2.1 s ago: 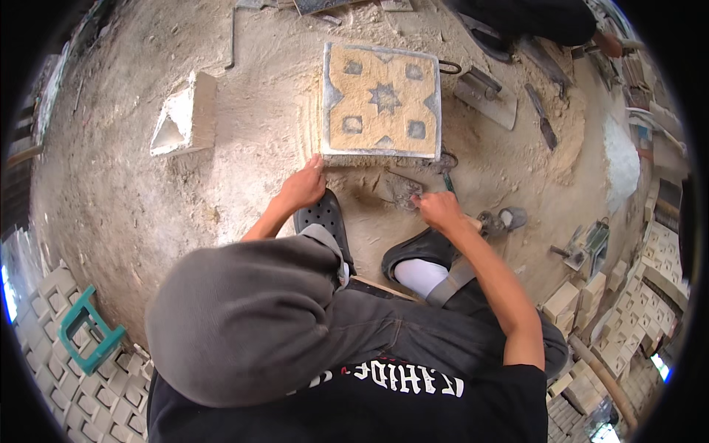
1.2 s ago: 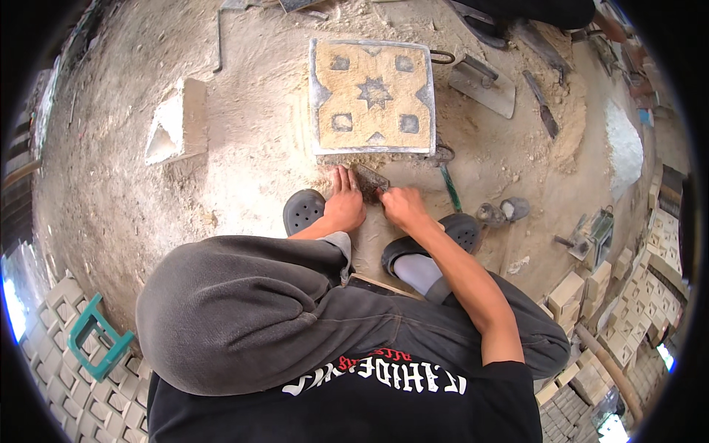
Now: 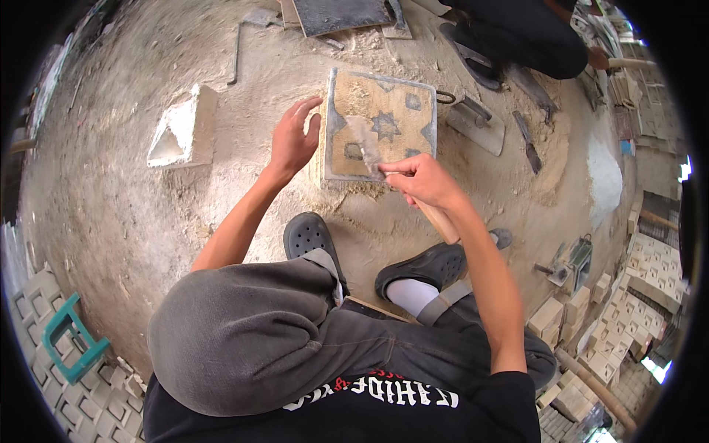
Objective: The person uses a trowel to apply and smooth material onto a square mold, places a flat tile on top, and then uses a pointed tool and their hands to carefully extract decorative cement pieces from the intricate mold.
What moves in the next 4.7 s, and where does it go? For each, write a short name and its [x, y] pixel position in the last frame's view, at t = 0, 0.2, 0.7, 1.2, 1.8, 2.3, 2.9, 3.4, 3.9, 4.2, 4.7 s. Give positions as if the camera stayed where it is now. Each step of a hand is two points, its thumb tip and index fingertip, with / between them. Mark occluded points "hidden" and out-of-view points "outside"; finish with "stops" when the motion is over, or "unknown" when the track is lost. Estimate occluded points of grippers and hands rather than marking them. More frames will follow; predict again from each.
wooden-handled trowel: [370, 153] [382, 117] [362, 175] [369, 128] [396, 248] [406, 247] [354, 108] [371, 183] [379, 110] [381, 205] [353, 101]
left hand: [318, 113]/[319, 100] [322, 102]/[327, 86] [320, 96]/[330, 79] [317, 111]/[324, 92] [390, 198]/[402, 160] [399, 179]/[411, 141] [310, 150]/[308, 148] [322, 139]/[318, 136] [270, 174]/[269, 180] [256, 192]/[254, 201] [242, 225]/[247, 232]
right hand: [389, 181]/[380, 170] [391, 139]/[390, 138] [356, 203]/[357, 204] [368, 154]/[369, 156] [399, 272]/[399, 276] [409, 269]/[406, 267] [355, 137]/[355, 138] [364, 214]/[363, 213] [376, 138]/[375, 140] [378, 237]/[378, 239] [356, 125]/[355, 122]

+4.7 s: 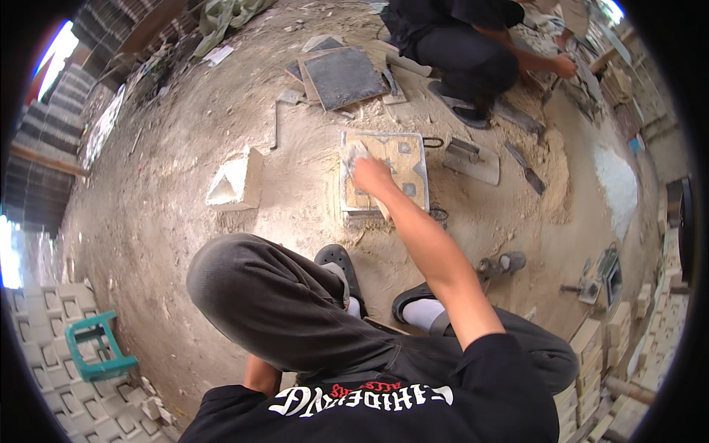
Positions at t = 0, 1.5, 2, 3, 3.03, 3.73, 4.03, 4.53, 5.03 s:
wooden-handled trowel: [356, 157] [357, 216] [443, 238] [459, 243] [458, 246] [474, 236] [447, 238] stops
white hollow cement block: [235, 181] [235, 181] [235, 181] [235, 181] [235, 181] [235, 181] [233, 178] [242, 182] [252, 184]
left hand: [277, 263]/[282, 271] [285, 247]/[287, 254] [394, 143]/[376, 122] [259, 216]/[264, 235] [252, 221]/[257, 238] [253, 193]/[239, 190] [249, 196]/[237, 191] [274, 206]/[264, 201] [292, 213]/[282, 206]
right hand: [360, 174]/[360, 173] [361, 247]/[362, 249] [462, 277]/[461, 270] [463, 273]/[466, 261] [462, 275]/[465, 261] [476, 260]/[485, 246] [473, 219]/[481, 205] [363, 99]/[369, 107] [362, 93]/[367, 100]

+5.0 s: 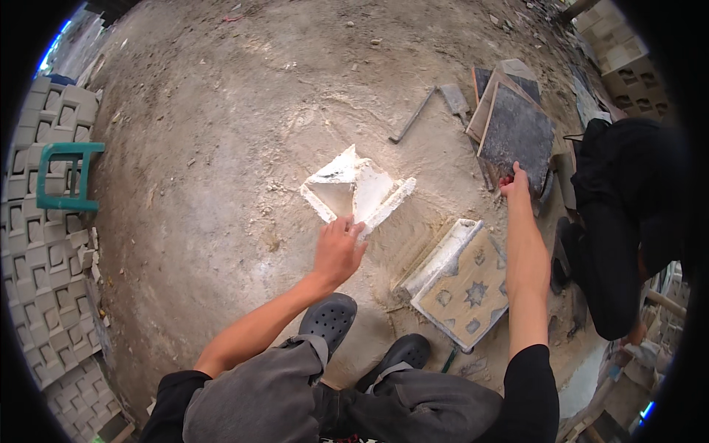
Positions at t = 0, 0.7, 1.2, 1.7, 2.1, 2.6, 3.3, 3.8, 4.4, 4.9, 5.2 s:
white hollow cement block: [357, 190] [331, 251] [331, 251] hidden hidden hidden hidden hidden hidden hidden hidden
dark grey square tile: [517, 135] [464, 135] [400, 157] [358, 199] [355, 196] [357, 204] [361, 206] [360, 211] stops
left hand: [366, 242]/[363, 225] [294, 168]/[291, 157] [282, 167]/[283, 160] [306, 199]/[303, 190] [303, 193]/[295, 182] [303, 191]/[294, 176] [306, 192]/[299, 177] [354, 234]/[355, 189] [400, 243]/[405, 198] [462, 336]/[465, 332] [459, 356]/[468, 346]
right hand: [518, 159]/[514, 167] [508, 166]/[510, 159] [466, 178]/[466, 166] [403, 200]/[408, 208] [399, 204]/[403, 208] [395, 224]/[400, 229] [396, 230]/[403, 234] [412, 237]/[437, 226] [512, 308]/[505, 307] [524, 288]/[506, 280] [530, 281]/[517, 270]

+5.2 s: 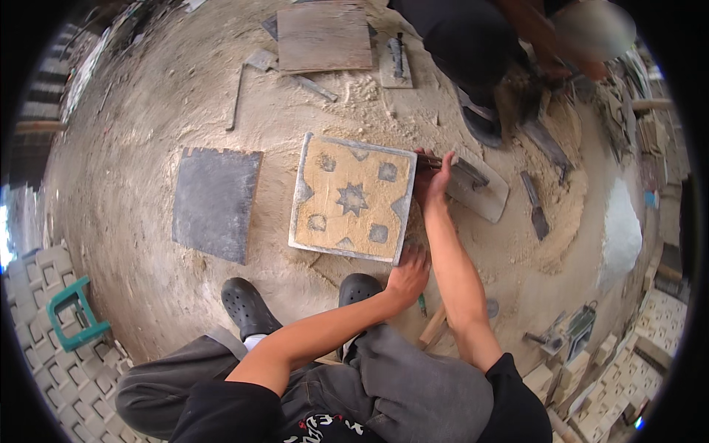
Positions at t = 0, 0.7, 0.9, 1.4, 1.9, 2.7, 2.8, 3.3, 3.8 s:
square metal mold with star pattern: [352, 199] [355, 206] [347, 208] [309, 217] [263, 232] [288, 207] [287, 210] stops
left hand: [424, 275]/[428, 260] [419, 279]/[420, 276] [425, 289]/[420, 289] [431, 296]/[427, 291] [432, 297]/[420, 297] [299, 248]/[297, 206] [301, 206]/[306, 164] [311, 152]/[327, 143] [319, 150]/[338, 150]
right hand: [455, 154]/[429, 152] [455, 162]/[440, 165] [467, 161]/[453, 164] [466, 131]/[468, 131] [452, 90]/[456, 94] [381, 73]/[376, 85] stops

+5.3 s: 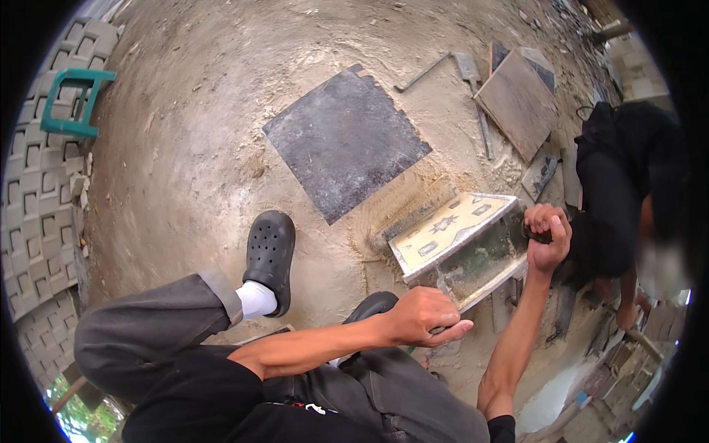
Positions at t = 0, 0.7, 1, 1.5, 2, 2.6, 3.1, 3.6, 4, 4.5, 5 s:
square metal mold with star pattern: [460, 246] [411, 222] [328, 162] [320, 129] [335, 102] [354, 138] [363, 135] [362, 137] [338, 136] [328, 130] [334, 130]
left hand: [465, 330]/[439, 327] [401, 298]/[382, 315] [231, 219]/[241, 274] [208, 126]/[217, 198] [257, 101]/[254, 150] [265, 63]/[256, 84] [258, 68]/[259, 87] [250, 79]/[263, 89] [227, 121]/[262, 105] [259, 196]/[292, 173] [263, 190]/[297, 170]
right hand: [557, 219]/[547, 230] [573, 109]/[568, 149] outside/[542, 38] outside outside/[406, 5] [384, 11]/[389, 19] [353, 31]/[360, 38] [339, 25]/[367, 47] [362, 26]/[351, 55] [343, 28]/[339, 49] [353, 33]/[363, 53]

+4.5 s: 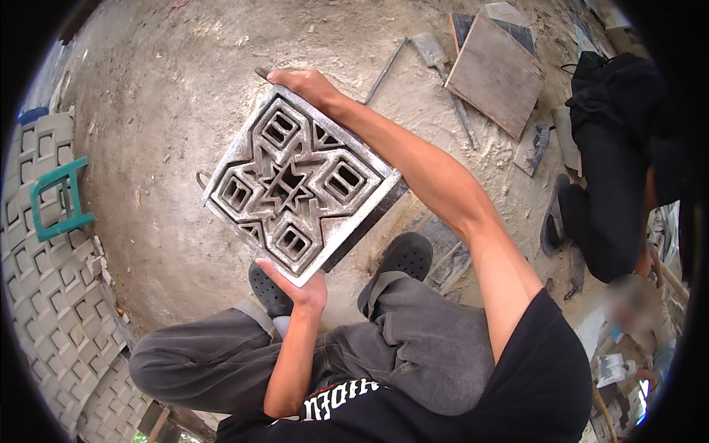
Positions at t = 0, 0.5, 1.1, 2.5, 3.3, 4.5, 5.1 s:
square metal mold with star pattern: [294, 185] [298, 183] [300, 185] [296, 184] [304, 190] [303, 187] [305, 195]
left hand: [257, 263]/[278, 226] [258, 255]/[281, 221] [213, 224]/[228, 189] [191, 169]/[220, 159] [207, 163]/[238, 156] [230, 237]/[250, 209] [231, 242]/[258, 213]
right hand: [270, 77]/[277, 97] [282, 76]/[300, 95] [299, 73]/[303, 95] [404, 174]/[384, 175] [403, 180]/[381, 183] [386, 191]/[383, 180] [393, 201]/[383, 184]

